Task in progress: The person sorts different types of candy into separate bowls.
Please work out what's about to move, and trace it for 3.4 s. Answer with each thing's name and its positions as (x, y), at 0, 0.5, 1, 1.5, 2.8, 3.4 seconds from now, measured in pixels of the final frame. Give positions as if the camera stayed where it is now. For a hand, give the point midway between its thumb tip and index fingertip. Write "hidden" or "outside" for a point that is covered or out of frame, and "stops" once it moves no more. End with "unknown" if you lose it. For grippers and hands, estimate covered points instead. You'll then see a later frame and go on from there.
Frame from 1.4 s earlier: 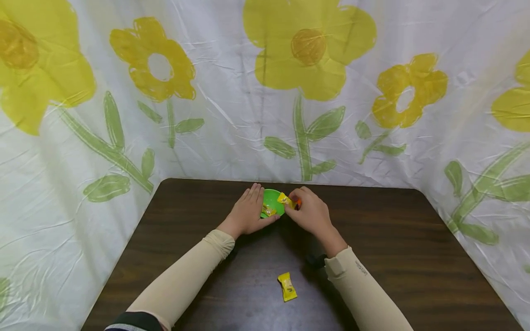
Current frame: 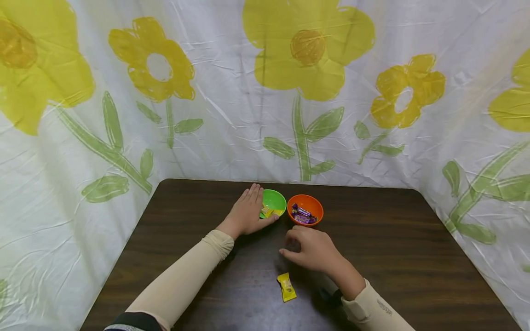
yellow wrapped candy: (287, 287) (287, 287) (285, 286) (282, 283) (278, 207) (276, 202)
right hand: (280, 251) (285, 280) (284, 291) (280, 289) (276, 210) (272, 205)

